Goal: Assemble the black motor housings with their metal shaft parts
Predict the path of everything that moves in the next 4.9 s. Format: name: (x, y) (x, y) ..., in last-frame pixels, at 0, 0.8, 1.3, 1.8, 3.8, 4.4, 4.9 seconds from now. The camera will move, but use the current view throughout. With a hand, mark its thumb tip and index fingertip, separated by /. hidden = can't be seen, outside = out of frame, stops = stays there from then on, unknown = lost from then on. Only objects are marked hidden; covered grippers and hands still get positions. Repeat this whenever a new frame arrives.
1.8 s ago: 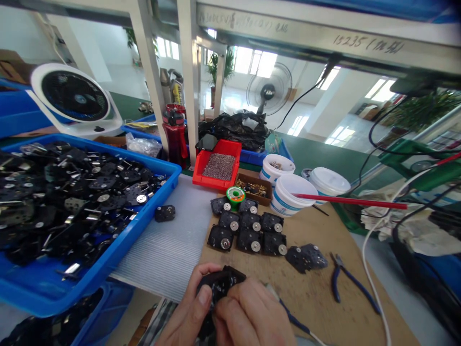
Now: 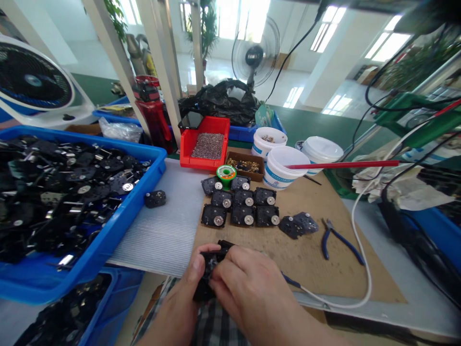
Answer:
right hand: (215, 276)/(216, 283) (225, 279)/(216, 292) (232, 282)/(222, 294) (232, 281)/(223, 294) unknown

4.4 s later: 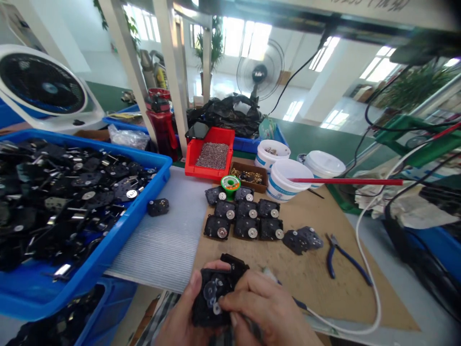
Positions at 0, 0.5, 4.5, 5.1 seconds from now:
black motor housing with gears: (212, 297) (215, 292) (252, 290) (244, 284)
left hand: (201, 269)/(226, 268) (207, 266)/(226, 266) (251, 287)/(255, 266) (239, 286)/(241, 259)
right hand: (243, 312)/(218, 311) (239, 303)/(220, 306) (270, 312)/(262, 302) (265, 300)/(255, 295)

